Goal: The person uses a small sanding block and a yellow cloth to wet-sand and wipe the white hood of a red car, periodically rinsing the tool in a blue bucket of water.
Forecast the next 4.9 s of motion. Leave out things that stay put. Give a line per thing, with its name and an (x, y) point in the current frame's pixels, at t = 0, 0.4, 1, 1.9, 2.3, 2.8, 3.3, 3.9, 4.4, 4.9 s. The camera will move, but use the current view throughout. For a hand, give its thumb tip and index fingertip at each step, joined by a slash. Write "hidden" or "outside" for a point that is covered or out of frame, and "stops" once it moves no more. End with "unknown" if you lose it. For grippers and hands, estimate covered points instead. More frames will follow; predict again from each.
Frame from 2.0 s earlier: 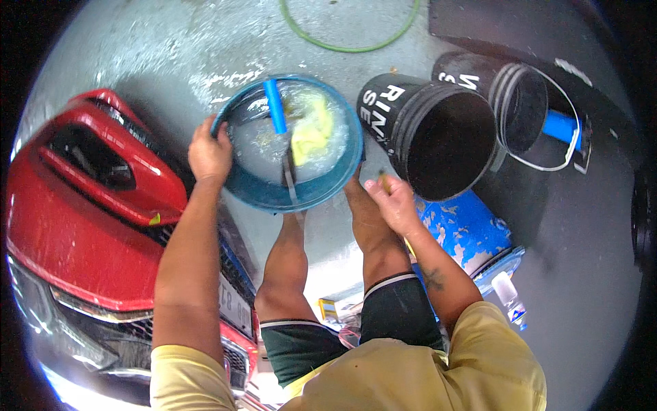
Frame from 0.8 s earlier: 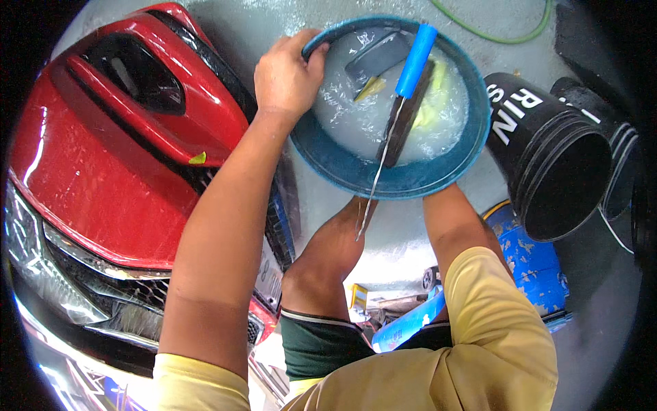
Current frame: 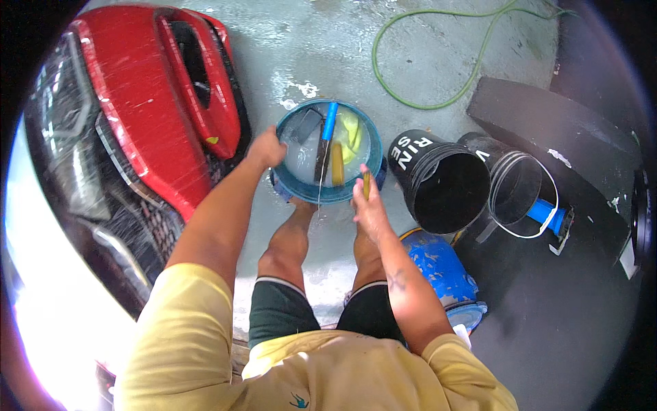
yellow cloth: (350, 135) (333, 138) stops
black and tan sandpaper: (366, 185) (335, 219) outside outside outside outside outside outside outside outside
left hand: (281, 143)/(271, 128) (300, 229)/(306, 218) outside outside outside outside outside outside/(190, 404) outside outside
right hand: (354, 183)/(356, 179) (348, 220)/(341, 218) outside/(151, 406) outside outside outside outside outside outside outside

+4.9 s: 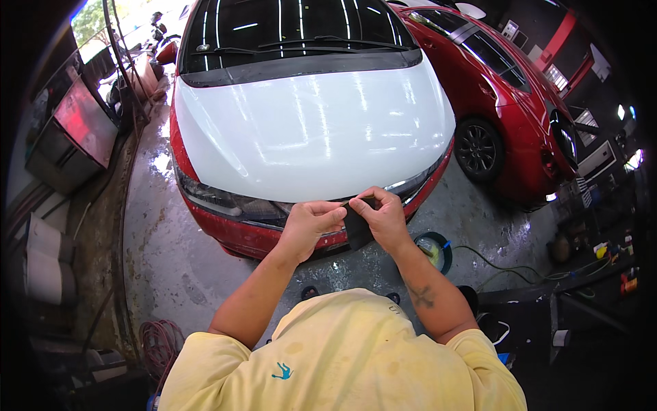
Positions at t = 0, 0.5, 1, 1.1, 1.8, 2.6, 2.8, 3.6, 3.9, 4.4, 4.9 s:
black and tan sandpaper: (357, 221) (350, 220) (332, 220) (332, 221) (336, 229) (349, 226) (343, 236) (454, 222) (470, 224) (481, 225) (425, 210)
left hand: (342, 210)/(343, 208) (330, 204)/(330, 203) (316, 202)/(316, 204) (312, 201)/(312, 203) (334, 234)/(338, 217) (335, 225)/(330, 223) (346, 240)/(341, 239) (453, 228)/(448, 225) (470, 220)/(466, 218) (485, 232)/(478, 232) (430, 213)/(425, 220)
right hand: (350, 201)/(353, 203) (361, 196)/(357, 195) (343, 213)/(340, 210) (339, 209)/(336, 208) (348, 226)/(351, 224) (358, 207)/(359, 207) (349, 223)/(356, 219) (459, 221)/(460, 225) (473, 222)/(471, 224) (490, 224)/(488, 225) (446, 273)/(445, 273)

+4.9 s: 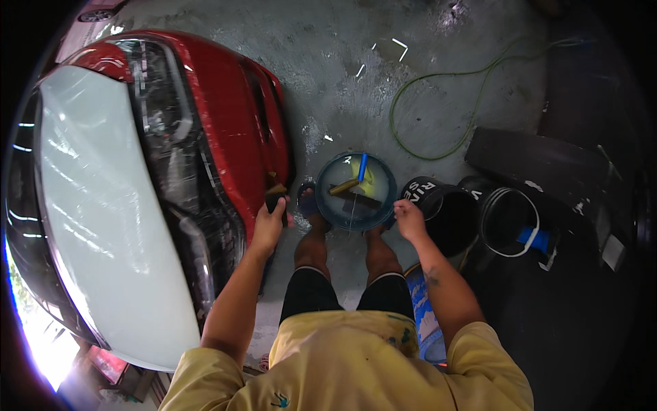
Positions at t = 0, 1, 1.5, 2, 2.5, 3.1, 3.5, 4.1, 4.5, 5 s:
yellow cloth: (363, 178) (388, 226) (222, 332) (134, 329) (111, 338) (55, 228) (46, 132) (98, 283) (130, 332) (110, 320)
black and tan sandpaper: (275, 195) (229, 254) (197, 301) (118, 299) (346, 301) (394, 257) (366, 195) (447, 234) (449, 197) (476, 208)
left hand: (282, 197)/(290, 202) (332, 208)/(333, 210) (222, 322)/(209, 289) (138, 335)/(120, 335) (119, 334)/(106, 332) (76, 234)/(58, 218) (65, 121)/(54, 116) (115, 280)/(95, 284) (138, 321)/(124, 330) (120, 305)/(104, 315)
right hand: (395, 209)/(395, 203) (399, 233)/(400, 220) (200, 325)/(149, 304) (128, 309)/(122, 295) (350, 310)/(359, 303) (380, 256)/(400, 243) (352, 205)/(361, 183) (446, 245)/(456, 230) (440, 205)/(449, 182) (472, 213)/(478, 197)

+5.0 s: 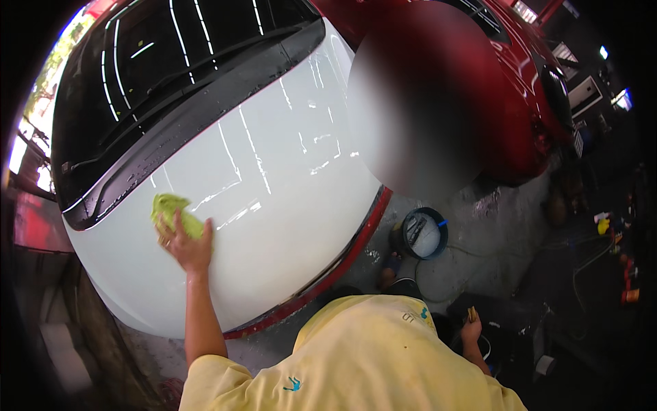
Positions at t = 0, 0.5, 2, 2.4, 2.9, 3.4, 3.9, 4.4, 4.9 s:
yellow cloth: (176, 217) (311, 91) (355, 171) (256, 245) (406, 182) (421, 224) (439, 221) (370, 147) (333, 102)
black and tan sandpaper: (471, 314) (448, 181) (420, 105) (446, 147) (472, 218) (436, 221) (460, 242) (438, 183) (443, 116)
left hand: (209, 222)/(177, 207) (337, 113)/(318, 88) (375, 189)/(363, 171) (276, 243)/(256, 241) (415, 192)/(411, 184) (421, 234)/(422, 225) (446, 222)/(435, 223) (386, 143)/(370, 142) (363, 110)/(346, 97)
right hand: (469, 316)/(473, 310) (443, 187)/(442, 180) (427, 105)/(416, 104) (449, 149)/(446, 148) (470, 218)/(472, 218) (433, 230)/(434, 224) (456, 238)/(457, 234) (444, 180)/(439, 176) (443, 118)/(439, 112)

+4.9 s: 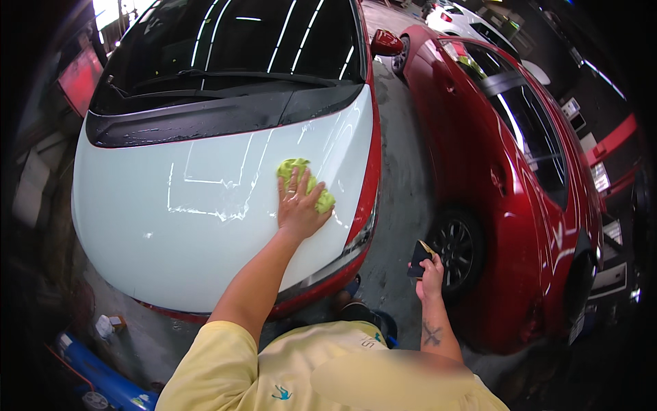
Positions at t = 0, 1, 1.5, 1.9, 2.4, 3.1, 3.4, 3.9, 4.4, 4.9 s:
yellow cloth: (303, 182) (261, 162) stops
black and tan sandpaper: (422, 258) (338, 142) (349, 128) (359, 113) (366, 94) (361, 110) (371, 98) (368, 103) (356, 111) (336, 122)
left hand: (328, 207)/(321, 184) (289, 177)/(273, 156) (288, 177)/(274, 157) stops
right hand: (419, 260)/(420, 251) (337, 155)/(330, 142) (349, 138)/(343, 127) (358, 120)/(354, 108) (360, 103)/(358, 91) (360, 108)/(357, 99) (366, 106)/(362, 96) (365, 113)/(357, 103) (356, 126)/(344, 118) (344, 129)/(332, 124)

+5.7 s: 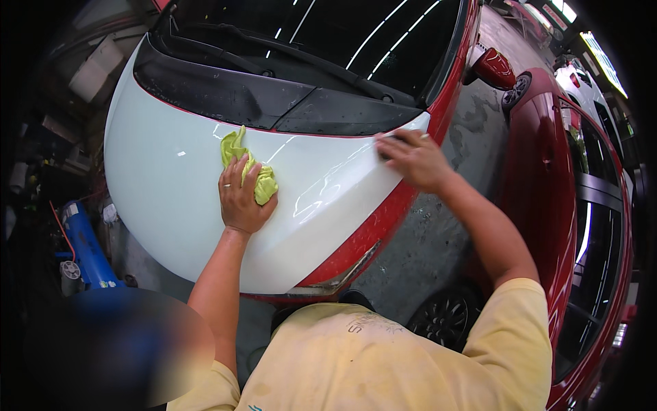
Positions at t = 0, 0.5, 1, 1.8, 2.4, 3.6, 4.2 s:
yellow cloth: (250, 164) (252, 164) (252, 164) (249, 165) (251, 162) (379, 147) (178, 182)
black and tan sandpaper: (392, 146) (372, 148) (367, 148) (376, 146) (402, 143) (435, 154) (363, 169)
right hand: (388, 161)/(381, 142) (361, 163)/(356, 142) (354, 163)/(351, 143) (372, 162)/(364, 141) (387, 164)/(380, 150) (426, 158)/(433, 144) (359, 180)/(352, 159)

